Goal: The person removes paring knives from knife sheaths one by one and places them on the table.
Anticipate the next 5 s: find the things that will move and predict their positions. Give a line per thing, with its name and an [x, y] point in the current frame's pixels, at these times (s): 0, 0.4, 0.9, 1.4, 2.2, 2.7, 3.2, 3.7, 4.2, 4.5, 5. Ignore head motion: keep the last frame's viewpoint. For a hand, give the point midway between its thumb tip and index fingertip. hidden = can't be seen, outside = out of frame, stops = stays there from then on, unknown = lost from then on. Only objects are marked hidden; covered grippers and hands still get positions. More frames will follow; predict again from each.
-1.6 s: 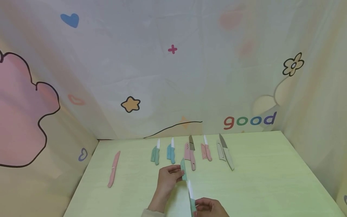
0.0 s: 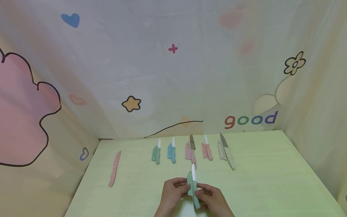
green paring knife with white blade: [195, 186] [193, 183] [192, 181] [187, 180] [175, 174] [165, 169] [155, 166] [149, 161] [148, 157] [148, 154] [148, 152]
green knife sheath: [190, 183] [188, 184] [187, 184] [183, 182] [171, 178] [160, 173] [152, 169] [145, 164] [145, 159] [145, 157] [145, 155]
left hand: [190, 178] [189, 178] [187, 178] [182, 176] [172, 174] [162, 170] [154, 166] [148, 162] [146, 157] [146, 155] [146, 154]
right hand: [195, 182] [193, 180] [191, 179] [186, 177] [175, 174] [166, 170] [157, 167] [151, 163] [150, 157] [150, 155] [149, 153]

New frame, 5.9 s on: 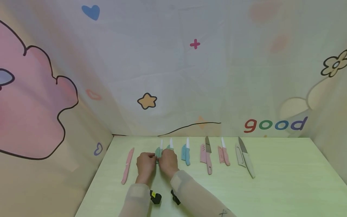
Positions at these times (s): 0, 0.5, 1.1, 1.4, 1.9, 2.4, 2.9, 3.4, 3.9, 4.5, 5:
pink paring knife with white blade: [127, 168] [127, 168] [127, 168] [127, 168] [127, 168] [127, 169] [127, 169] [129, 170] [132, 172] [143, 174] [152, 178]
pink knife sheath: [130, 156] [130, 156] [130, 156] [130, 156] [130, 156] [130, 156] [130, 156] [130, 158] [132, 161] [142, 160] [149, 161]
left hand: [157, 152] [157, 151] [157, 150] [156, 150] [152, 153] [138, 160] [128, 163] [130, 166] [136, 167] [148, 168] [156, 170]
right hand: [162, 155] [161, 155] [161, 155] [161, 156] [157, 155] [145, 165] [139, 169] [139, 170] [141, 169] [146, 168] [153, 169]

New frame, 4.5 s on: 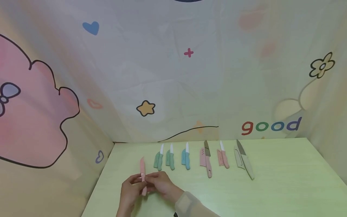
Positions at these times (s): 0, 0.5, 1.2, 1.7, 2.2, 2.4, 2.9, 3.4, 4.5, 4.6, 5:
pink paring knife with white blade: [144, 179] [153, 182] [162, 186] [168, 188] [177, 189] [181, 190] [190, 194] [198, 197] [212, 201] stops
pink knife sheath: [143, 165] [150, 166] [157, 170] [162, 171] [172, 171] [177, 172] [186, 175] [195, 178] [209, 183] stops
left hand: [148, 173] [157, 175] [158, 167] [164, 166] [174, 167] [178, 168] [187, 170] [196, 173] [209, 177] stops
right hand: [147, 174] [154, 174] [163, 178] [168, 180] [177, 182] [181, 183] [190, 186] [198, 190] [210, 196] stops

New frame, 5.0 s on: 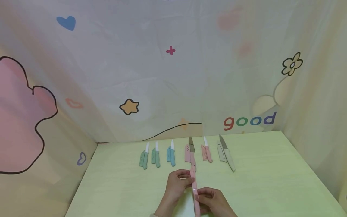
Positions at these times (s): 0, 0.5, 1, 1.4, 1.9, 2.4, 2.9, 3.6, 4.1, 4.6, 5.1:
pink paring knife with white blade: [196, 195] [195, 195] [196, 195] [194, 195] [194, 197] [194, 199] [194, 204] [196, 203] [199, 197] [199, 193] [199, 190]
pink knife sheath: [193, 178] [193, 178] [193, 178] [192, 177] [191, 176] [191, 175] [188, 173] [184, 173] [189, 181] [191, 186] [194, 192]
left hand: [193, 171] [193, 172] [193, 171] [192, 171] [191, 170] [190, 170] [188, 167] [184, 167] [188, 175] [190, 180] [193, 186]
right hand: [194, 189] [194, 190] [194, 190] [193, 190] [193, 193] [193, 195] [193, 200] [195, 200] [197, 193] [197, 190] [198, 188]

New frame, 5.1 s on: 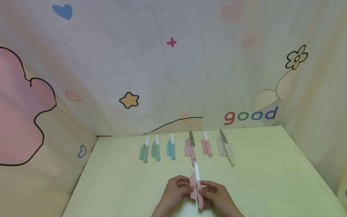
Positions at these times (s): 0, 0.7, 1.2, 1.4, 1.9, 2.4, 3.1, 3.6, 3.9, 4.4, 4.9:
pink paring knife with white blade: [198, 184] [198, 185] [198, 185] [198, 186] [199, 186] [202, 185] [215, 178] [226, 170] [230, 167] [239, 157] [245, 150]
pink knife sheath: [193, 186] [194, 190] [194, 191] [194, 192] [195, 192] [197, 191] [211, 183] [221, 175] [226, 171] [235, 161] [240, 154]
left hand: [192, 180] [194, 184] [194, 185] [194, 185] [195, 185] [198, 184] [211, 177] [220, 170] [224, 167] [233, 161] [243, 155]
right hand: [198, 182] [198, 181] [198, 181] [197, 182] [198, 183] [199, 182] [212, 176] [222, 169] [226, 165] [235, 157] [241, 150]

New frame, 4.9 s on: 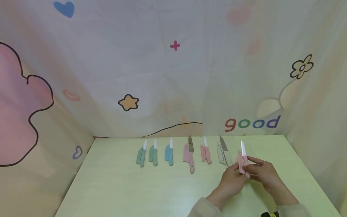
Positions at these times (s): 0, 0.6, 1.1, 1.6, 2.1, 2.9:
pink paring knife with white blade: [245, 159] [245, 154] [242, 151] stops
pink knife sheath: [241, 163] [240, 156] [238, 154] [237, 153] stops
left hand: [244, 164] [244, 162] [244, 162] [242, 159] [241, 157] [240, 156]
right hand: [241, 158] [241, 153] [240, 152] stops

